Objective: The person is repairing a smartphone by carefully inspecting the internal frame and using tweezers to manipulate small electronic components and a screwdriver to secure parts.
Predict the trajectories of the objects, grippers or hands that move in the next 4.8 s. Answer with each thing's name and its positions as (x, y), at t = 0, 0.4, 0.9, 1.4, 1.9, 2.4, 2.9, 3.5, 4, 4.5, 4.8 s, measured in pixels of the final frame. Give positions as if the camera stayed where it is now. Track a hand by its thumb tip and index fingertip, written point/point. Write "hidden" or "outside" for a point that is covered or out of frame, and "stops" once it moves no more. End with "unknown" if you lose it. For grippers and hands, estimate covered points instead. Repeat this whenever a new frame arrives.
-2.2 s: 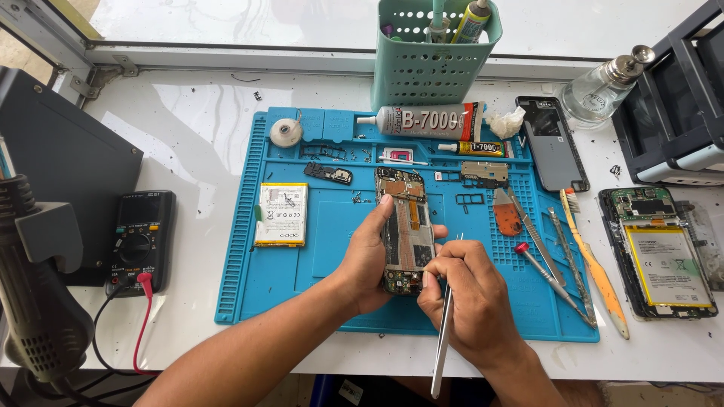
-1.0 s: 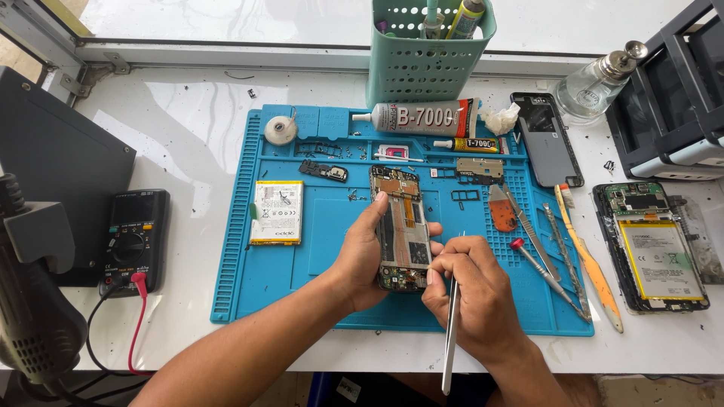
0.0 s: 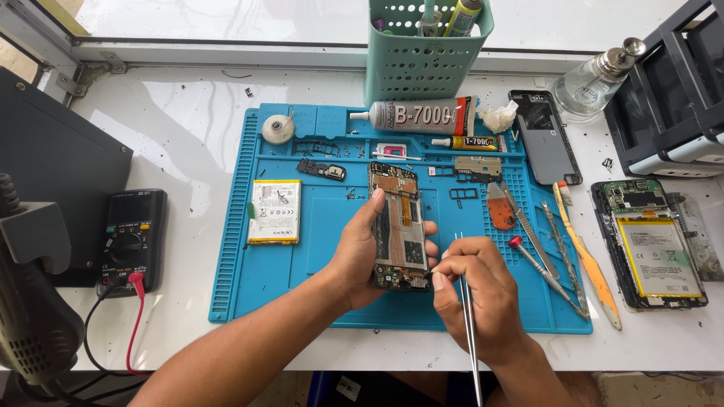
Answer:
opened smartphone frame: (398, 226) (398, 225) (396, 221) (396, 220) (389, 220) (389, 219) (391, 219) (392, 221) (388, 218) stops
metal tweezers: (468, 321) (507, 315) (627, 300) (541, 325) (465, 325) (460, 327) (449, 327) (447, 329) (431, 330) stops
left hand: (378, 191)/(421, 208) (376, 189)/(420, 204) (373, 186)/(419, 195) (378, 197)/(431, 208) (384, 226)/(424, 204) (379, 216)/(426, 208) (377, 212)/(432, 213) (382, 210)/(431, 215) (376, 206)/(425, 210) stops
right hand: (440, 276)/(440, 275) (474, 270)/(472, 269) (647, 301)/(635, 328) (486, 279)/(475, 265) (422, 288)/(422, 268) (417, 295)/(412, 274) (413, 293)/(414, 283) (409, 293)/(414, 282) (411, 286)/(412, 278) stops

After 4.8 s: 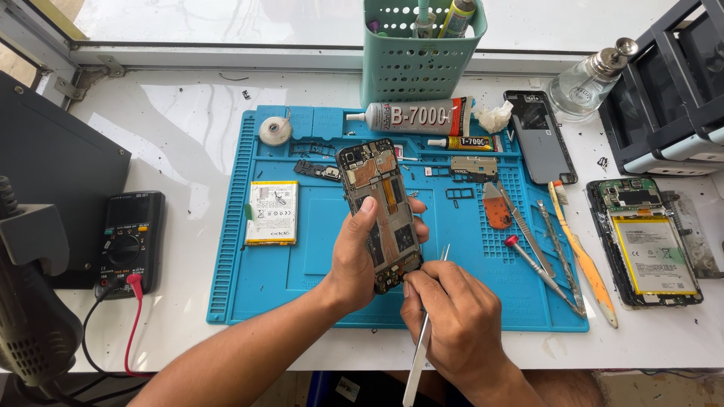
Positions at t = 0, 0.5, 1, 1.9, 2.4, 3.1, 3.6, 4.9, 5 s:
metal tweezers: (427, 327) (449, 323) (451, 324) (483, 327) (481, 334) (490, 320) (494, 327) (479, 303) (479, 303)
left hand: (369, 200)/(415, 203) (362, 188)/(417, 202) (363, 189)/(416, 192) (360, 182)/(409, 189) (368, 186)/(426, 205) (373, 189)/(432, 215) (380, 195)/(435, 221) (369, 186)/(418, 193) (368, 186)/(419, 193)
right hand: (409, 282)/(411, 274) (417, 288)/(424, 267) (415, 287)/(425, 268) (460, 311)/(467, 284) (443, 310)/(453, 304) (443, 305)/(453, 301) (440, 308)/(451, 306) (439, 299)/(449, 292) (440, 299)/(449, 292)

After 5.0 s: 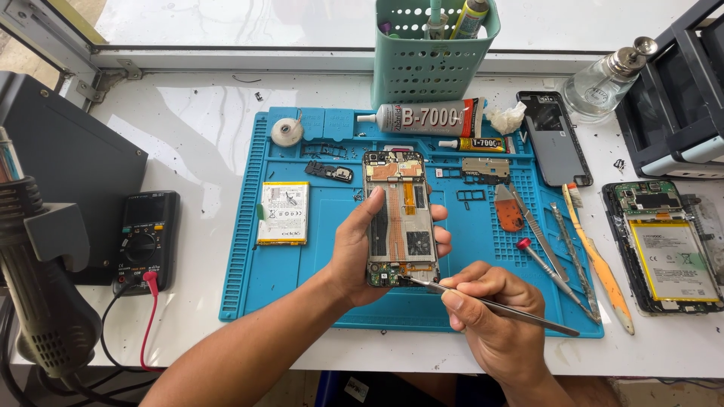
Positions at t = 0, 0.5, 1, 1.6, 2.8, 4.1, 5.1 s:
opened smartphone frame: (400, 219) (398, 219) (391, 217) (390, 218) (360, 203) (381, 209) (380, 208)
metal tweezers: (491, 305) (493, 310) (484, 326) (481, 322) (460, 320) (423, 322) (405, 321)
left hand: (380, 187)/(431, 194) (378, 186)/(438, 209) (368, 184)/(426, 201) (367, 186)/(424, 199) (338, 182)/(390, 185) (357, 179)/(406, 186) (355, 181)/(404, 184)
right hand: (451, 301)/(461, 294) (456, 300)/(465, 297) (441, 311)/(451, 307) (441, 309)/(449, 308) (423, 300)/(433, 303) (400, 309)/(414, 313) (386, 314)/(395, 315)

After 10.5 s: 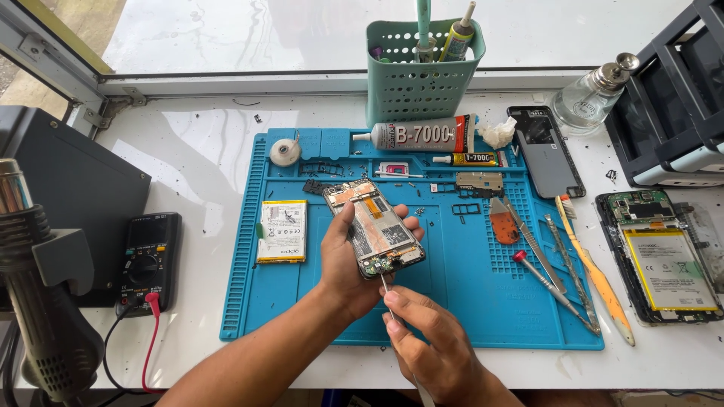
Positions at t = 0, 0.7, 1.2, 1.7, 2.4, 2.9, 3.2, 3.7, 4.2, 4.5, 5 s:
metal tweezers: (406, 344) (416, 347) (425, 347) (412, 344) stops
right hand: (384, 325)/(389, 326) (397, 338)/(405, 335) (400, 326)/(416, 331) (392, 328)/(398, 326) (388, 326)/(396, 329) stops

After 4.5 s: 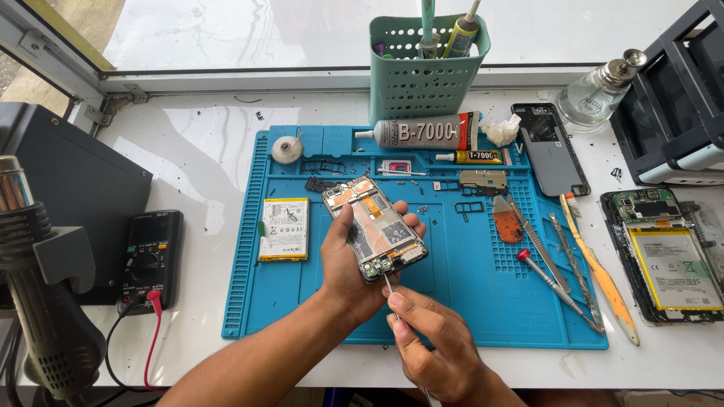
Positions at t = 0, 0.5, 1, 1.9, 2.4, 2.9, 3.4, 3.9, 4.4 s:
metal tweezers: (409, 343) (409, 343) (409, 342) (431, 344) (417, 346) (414, 346) (417, 345) (427, 345) (434, 343)
left hand: (344, 206)/(391, 199) (344, 208)/(392, 200) (346, 207)/(394, 201) (341, 204)/(390, 197) (344, 205)/(400, 204) (345, 207)/(396, 202) (345, 207)/(405, 208) (353, 208)/(410, 212) (356, 208)/(411, 213)
right hand: (390, 322)/(398, 330) (390, 323)/(396, 329) (391, 323)/(398, 331) (404, 325)/(419, 330) (394, 327)/(403, 328) (394, 324)/(401, 329) (395, 327)/(402, 325) (403, 325)/(413, 325) (412, 332)/(424, 329)

